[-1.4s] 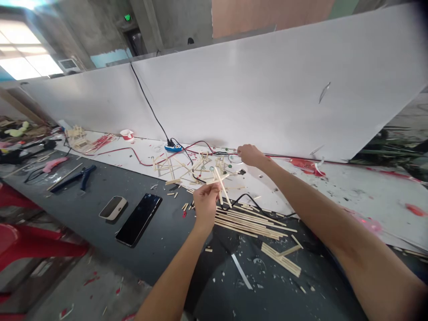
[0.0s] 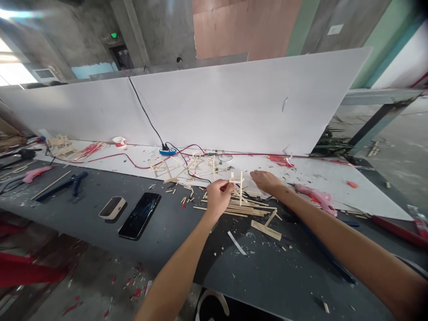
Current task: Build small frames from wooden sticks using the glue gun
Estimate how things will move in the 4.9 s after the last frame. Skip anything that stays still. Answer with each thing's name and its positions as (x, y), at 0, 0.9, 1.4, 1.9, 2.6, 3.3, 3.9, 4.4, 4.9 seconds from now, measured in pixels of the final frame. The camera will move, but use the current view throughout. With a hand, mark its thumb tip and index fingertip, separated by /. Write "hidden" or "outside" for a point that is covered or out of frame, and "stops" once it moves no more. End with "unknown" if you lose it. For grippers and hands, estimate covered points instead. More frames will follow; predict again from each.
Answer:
small wooden stick frame: (238, 185) (218, 173) (221, 173) (223, 174) (235, 181) (241, 186) stops
pink hot glue gun: (317, 197) (317, 197) (317, 197) (317, 197) (320, 196) (354, 178) (337, 201) (333, 206) (334, 207)
left hand: (234, 182)/(231, 193) (217, 171)/(218, 176) (222, 173)/(222, 178) (223, 173)/(223, 178) (234, 180)/(234, 181) (243, 184)/(241, 188) stops
right hand: (256, 179)/(253, 178) (257, 180)/(255, 181) (256, 181)/(255, 181) (253, 185)/(254, 180) (318, 191)/(333, 200) (335, 185)/(332, 188) (309, 207)/(302, 202) (301, 208)/(300, 204) (300, 209)/(299, 206)

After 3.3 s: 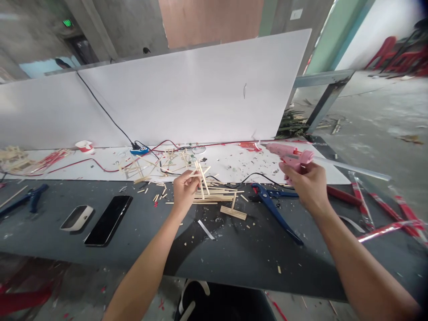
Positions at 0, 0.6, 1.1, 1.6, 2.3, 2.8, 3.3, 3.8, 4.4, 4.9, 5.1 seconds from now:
pink hot glue gun: (290, 155) (267, 178) (264, 183) (263, 184) (265, 182) (277, 166) (275, 177) stops
wooden stick with green tip: hidden hidden hidden hidden hidden hidden hidden hidden (257, 166) (240, 179) (229, 183)
right hand: (281, 164)/(282, 167) (255, 188)/(254, 183) (251, 189)/(253, 186) (251, 190)/(253, 188) (250, 189)/(253, 189) (274, 168)/(275, 178) (251, 168)/(250, 166) (241, 168)/(238, 168) (263, 169)/(264, 172) (250, 180)/(250, 178) (241, 188)/(241, 184)

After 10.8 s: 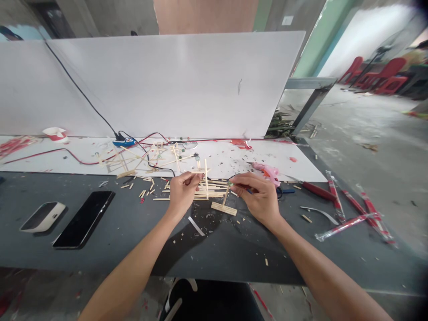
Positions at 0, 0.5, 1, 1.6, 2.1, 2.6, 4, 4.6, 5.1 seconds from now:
small wooden stick frame: (205, 176) (205, 176) (205, 176) (205, 176) (205, 177) (206, 178) (198, 169) (191, 168) (205, 173)
pink hot glue gun: (267, 171) (267, 171) (267, 171) (267, 171) (267, 171) (267, 171) (279, 156) (289, 158) (259, 167)
wooden stick with green tip: (219, 182) (220, 182) (220, 182) (220, 182) (219, 181) (219, 182) (212, 172) (207, 164) (223, 178)
left hand: (201, 173)/(204, 178) (202, 173)/(204, 179) (203, 174)/(205, 181) (204, 174)/(205, 181) (205, 173)/(205, 184) (206, 173)/(207, 182) (195, 169)/(195, 171) (189, 166)/(189, 167) (203, 174)/(203, 176)
right hand: (233, 185)/(229, 183) (233, 185)/(228, 184) (234, 186)/(229, 184) (233, 187)/(230, 185) (233, 186)/(231, 180) (233, 185)/(231, 182) (278, 162)/(280, 166) (268, 169)/(269, 168) (241, 177)/(242, 175)

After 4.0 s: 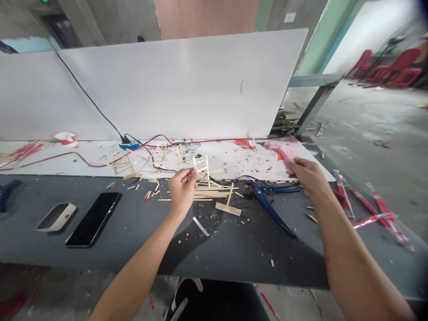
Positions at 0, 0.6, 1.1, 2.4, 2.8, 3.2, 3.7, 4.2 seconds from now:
small wooden stick frame: (201, 169) (195, 168) (208, 174) (212, 178) stops
pink hot glue gun: (284, 155) (294, 157) (262, 168) (261, 172) stops
wooden stick with green tip: (215, 172) (210, 165) (226, 179) stops
left hand: (198, 170)/(198, 172) (192, 167)/(192, 168) (206, 174)/(206, 177) (209, 178)/(210, 179) stops
right hand: (282, 161)/(284, 166) (271, 169)/(273, 168) (244, 177)/(245, 175) (243, 180)/(244, 178) stops

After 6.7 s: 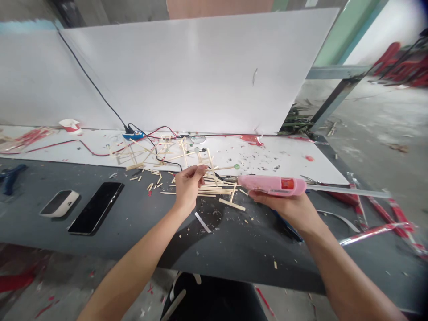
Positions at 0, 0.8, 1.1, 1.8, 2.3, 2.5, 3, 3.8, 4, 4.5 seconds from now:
small wooden stick frame: (206, 163) (207, 162) (207, 162) (208, 162) (211, 163) (212, 164) (214, 165) stops
pink hot glue gun: (274, 185) (283, 174) stops
short plain wooden stick: hidden hidden hidden hidden (248, 175) (231, 182) stops
right hand: (248, 194)/(249, 187) (285, 170)/(296, 179) (250, 191)/(246, 189) (253, 182)/(252, 183) (254, 177)/(257, 174) (242, 186)/(244, 185) (240, 191)/(240, 187) stops

